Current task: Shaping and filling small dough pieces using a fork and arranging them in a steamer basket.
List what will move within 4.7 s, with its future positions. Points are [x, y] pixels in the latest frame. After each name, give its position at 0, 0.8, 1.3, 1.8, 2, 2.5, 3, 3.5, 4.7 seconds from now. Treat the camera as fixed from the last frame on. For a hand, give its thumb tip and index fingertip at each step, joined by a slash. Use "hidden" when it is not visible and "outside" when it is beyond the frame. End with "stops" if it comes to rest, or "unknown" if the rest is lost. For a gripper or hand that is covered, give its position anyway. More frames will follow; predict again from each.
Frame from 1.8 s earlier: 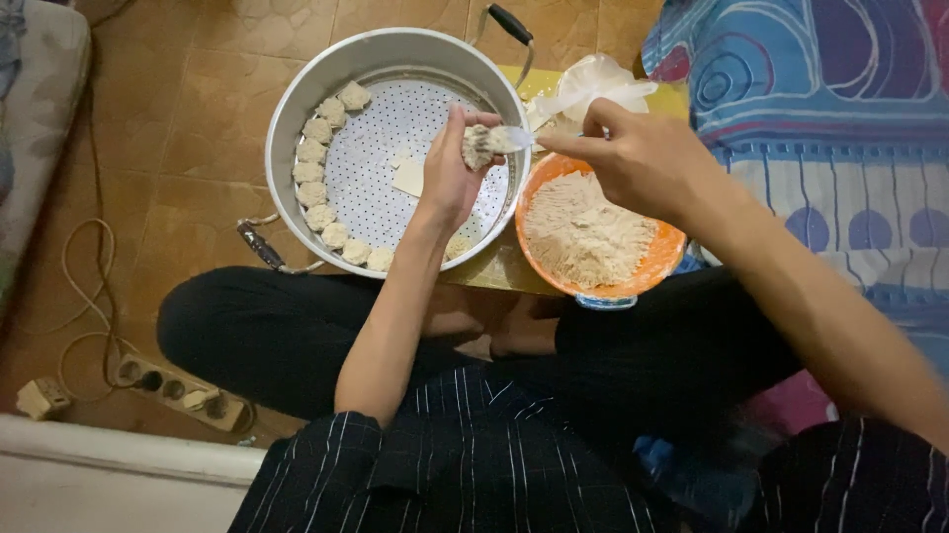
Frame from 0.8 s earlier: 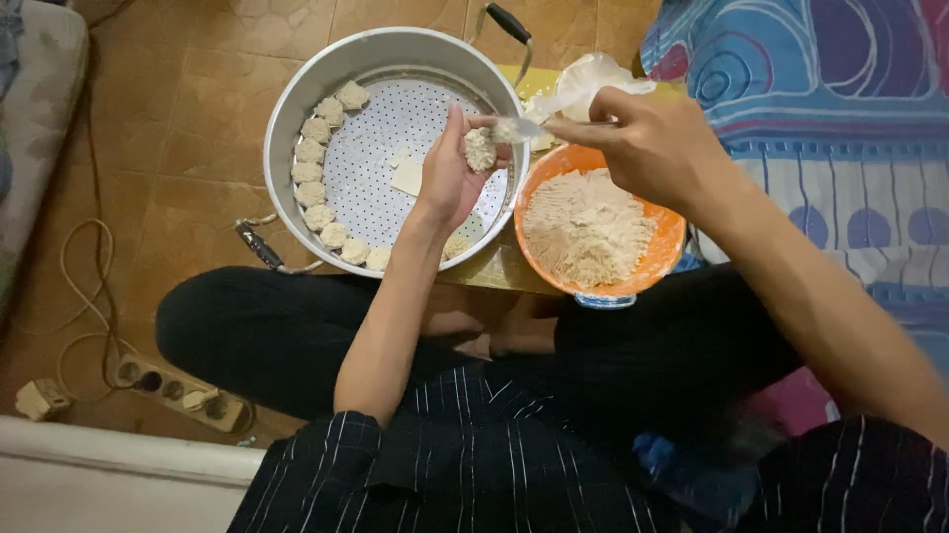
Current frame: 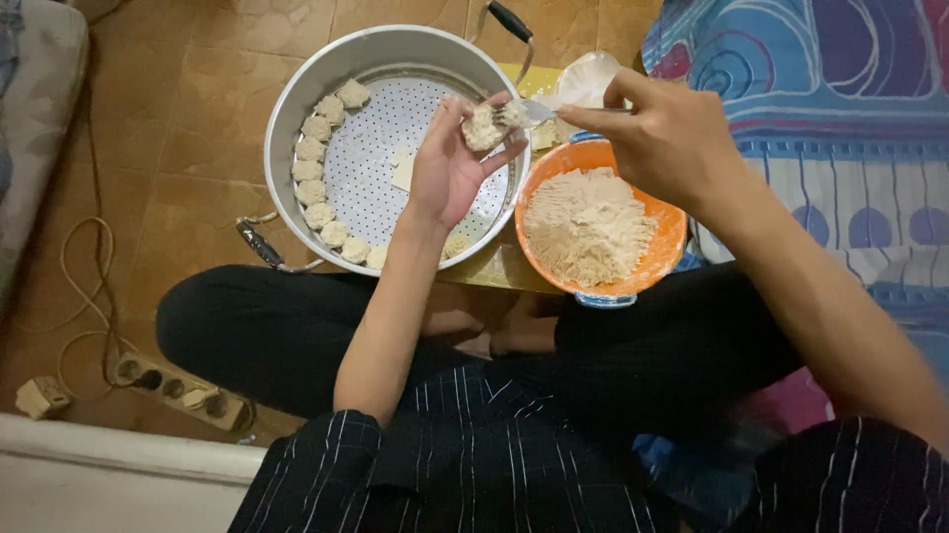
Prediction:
metal fork: [558, 113] [546, 134] [543, 129] [554, 114] [554, 119] [550, 122] stops
left hand: [453, 105]/[462, 121] [447, 101]/[490, 103] [447, 103]/[493, 103] [450, 106]/[471, 87] [445, 102]/[474, 109] [450, 104]/[475, 99] [443, 106]/[474, 102] [438, 103]/[478, 102] [439, 101]/[486, 114]
right hand: [617, 118]/[567, 108] [601, 147]/[552, 137] [600, 146]/[550, 131] [611, 111]/[563, 111] [615, 115]/[564, 113] [606, 123]/[558, 118] [594, 144]/[544, 127] [606, 139]/[548, 126] [607, 132]/[551, 125]

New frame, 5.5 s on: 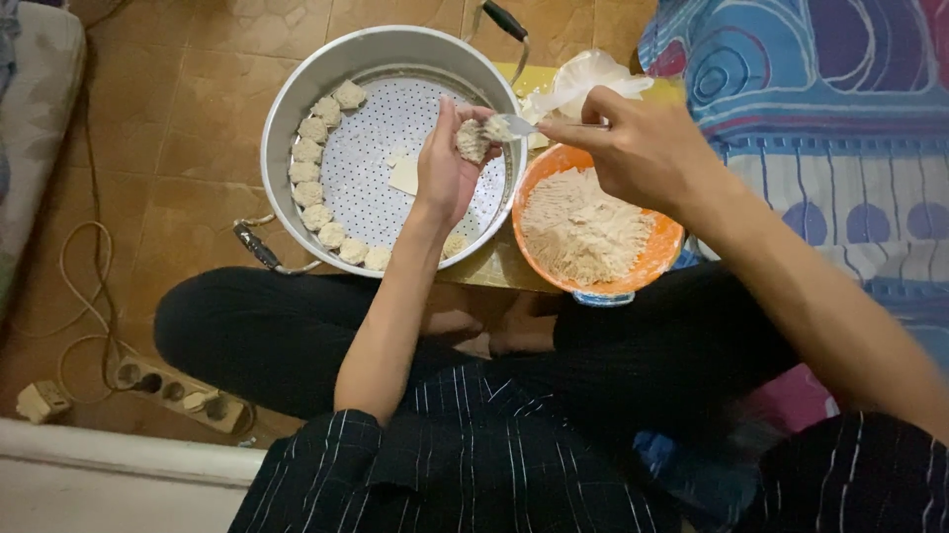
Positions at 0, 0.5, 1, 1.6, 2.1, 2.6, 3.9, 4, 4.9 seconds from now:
left hand: [441, 101]/[491, 114] [438, 102]/[493, 114] [439, 103]/[492, 117] [425, 100]/[464, 95] [438, 101]/[476, 106] [442, 102]/[479, 116] [442, 103]/[473, 95] [437, 102]/[471, 106] [431, 102]/[462, 108]
right hand: [602, 134]/[545, 124] [595, 139]/[542, 129] [602, 139]/[545, 126] [597, 130]/[553, 118] [596, 122]/[554, 117] [603, 144]/[546, 135] [606, 133]/[554, 125] [592, 129]/[550, 122] [578, 144]/[542, 130]

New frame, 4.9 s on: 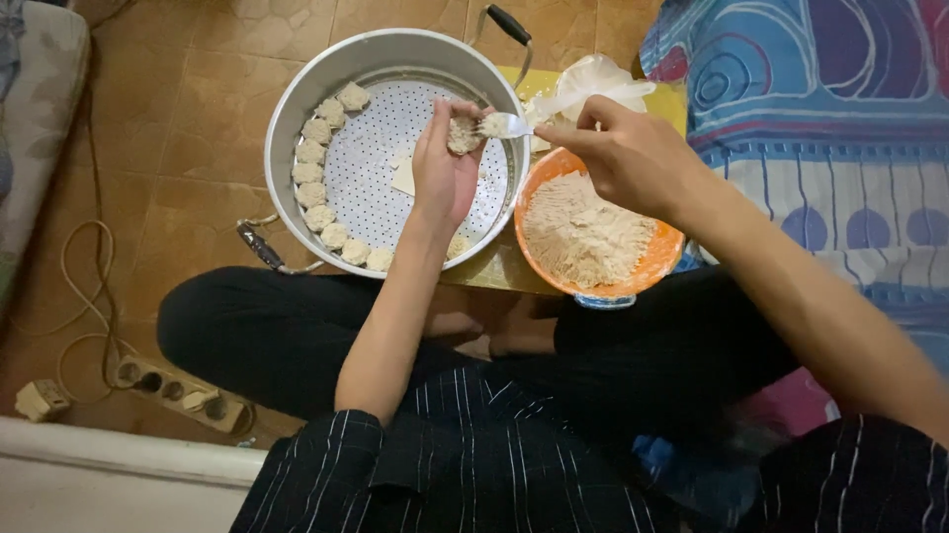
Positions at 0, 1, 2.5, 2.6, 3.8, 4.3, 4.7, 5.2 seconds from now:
left hand: [433, 104]/[464, 111] [448, 122]/[471, 86] [432, 105]/[442, 76] [430, 105]/[442, 72] [428, 103]/[465, 118] [428, 102]/[463, 97] [439, 114]/[467, 89] [441, 115]/[452, 97]
right hand: [579, 147]/[543, 133] [597, 129]/[550, 124] [584, 155]/[543, 143] [581, 157]/[545, 148] [588, 146]/[536, 132] [592, 140]/[544, 130] [597, 127]/[553, 119] [577, 155]/[531, 143]

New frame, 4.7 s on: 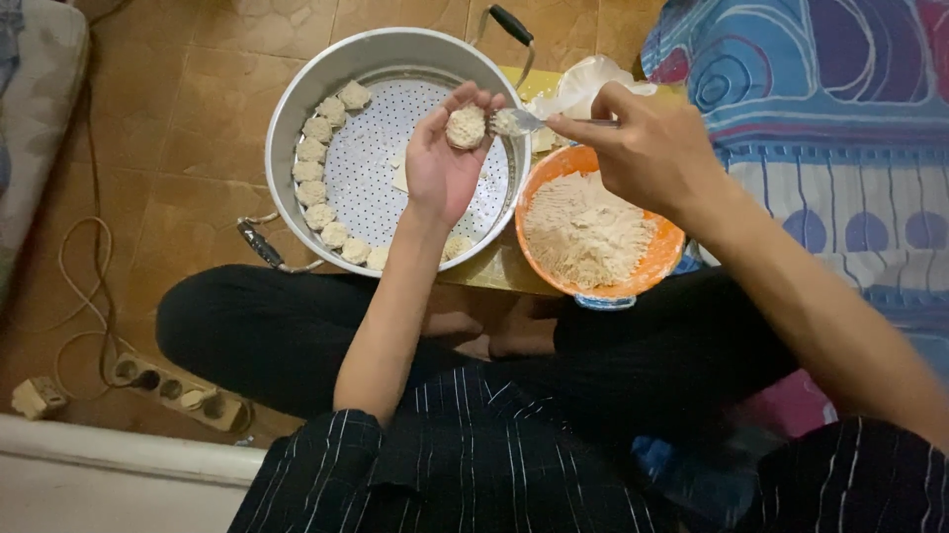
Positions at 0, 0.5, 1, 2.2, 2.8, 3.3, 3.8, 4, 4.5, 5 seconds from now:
metal fork: [550, 121] [532, 140] [528, 141] [532, 129] [529, 139] [536, 147] [606, 142] [607, 174] stops
small filled dough dumpling: [466, 126] [457, 136] [460, 136] [465, 146] [465, 148] [448, 123] [466, 133] [482, 144] [507, 167] [518, 176]
left hand: [442, 111]/[471, 87] [444, 113]/[455, 95] [446, 110]/[461, 94] [417, 104]/[484, 118] [415, 106]/[493, 115] [419, 99]/[454, 82] [457, 117]/[473, 96] [471, 127]/[489, 112] [508, 147]/[527, 145] [520, 156]/[538, 156]
right hand: [601, 126]/[557, 118] [580, 155]/[534, 142] [580, 160]/[531, 142] [581, 141]/[533, 133] [575, 150]/[529, 145] [579, 160]/[540, 149] [647, 148]/[626, 137] [623, 175]/[623, 174] [628, 169]/[637, 177] [615, 168]/[625, 175]

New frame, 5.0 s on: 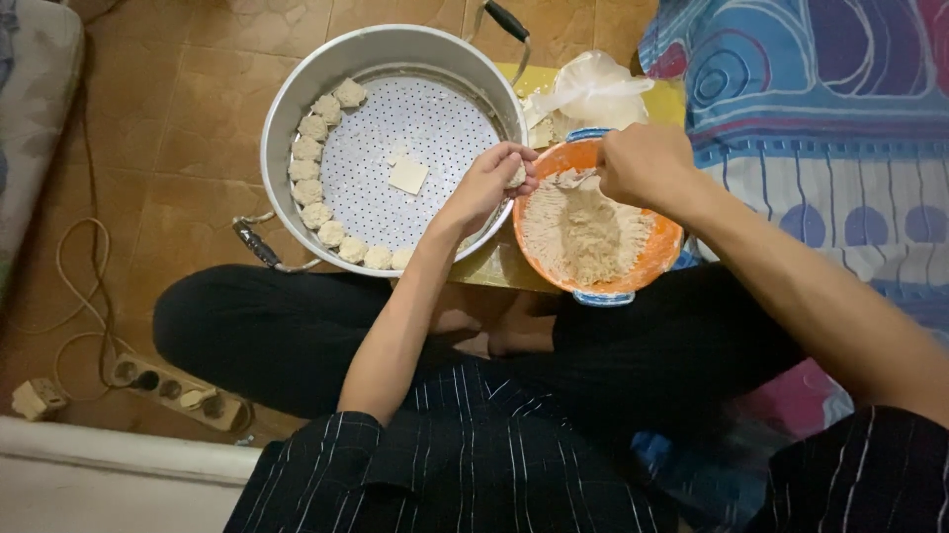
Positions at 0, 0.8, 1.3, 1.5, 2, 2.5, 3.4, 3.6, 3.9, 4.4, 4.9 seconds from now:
metal fork: [598, 173] [605, 141] [553, 136] [557, 134] [576, 102] [551, 134] [541, 128] [538, 132] [534, 130] [530, 131] [544, 112]
small filled dough dumpling: [515, 173] [495, 154] [500, 156] [497, 153] [480, 139] [486, 152] [480, 146] [480, 149] [480, 146] [480, 145] [476, 138]
left hand: [517, 154]/[534, 153] [476, 117]/[511, 116] [484, 119]/[526, 113] [491, 127]/[520, 109] [478, 128]/[489, 84] [449, 105]/[523, 119] [473, 121]/[500, 91] [440, 100]/[510, 103] [431, 102]/[504, 94] [427, 102]/[500, 93] [425, 100]/[499, 86]
right hand: [611, 164]/[622, 172] [624, 141]/[630, 129] [588, 139]/[565, 133] [584, 140]/[569, 130] [611, 117]/[583, 102] [601, 134]/[559, 130] [590, 138]/[547, 130] [593, 144]/[545, 138] [579, 144]/[540, 137] [574, 152]/[537, 141] [587, 133]/[548, 116]

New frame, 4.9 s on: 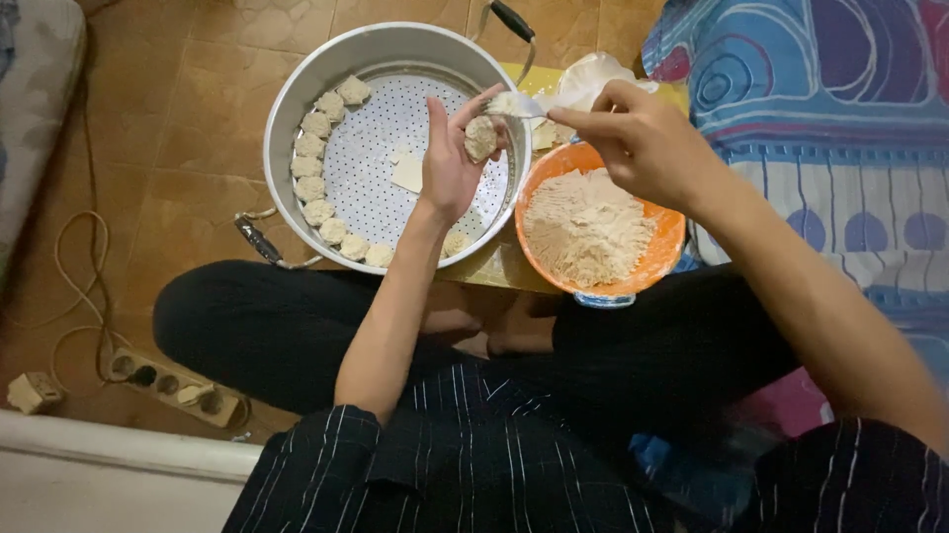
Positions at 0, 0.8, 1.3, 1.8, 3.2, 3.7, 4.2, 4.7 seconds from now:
metal fork: [549, 113] [558, 141] [551, 146] [545, 144] [528, 140] [527, 144] [579, 77] [580, 88]
small filled dough dumpling: [480, 138] [478, 162] [480, 165] [480, 162] [470, 145] [472, 147] hidden hidden
left hand: [429, 99]/[503, 87] [442, 99]/[494, 156] [438, 101]/[499, 155] [434, 102]/[503, 153] [435, 99]/[488, 127] [427, 99]/[491, 129] [461, 118]/[491, 136] [512, 442]/[542, 400]
right hand: [591, 135]/[553, 116] [615, 137]/[568, 139] [604, 153]/[556, 144] [601, 151]/[554, 146] [576, 151]/[531, 139] [578, 157]/[533, 147] [622, 96]/[591, 79] [614, 109]/[586, 88]

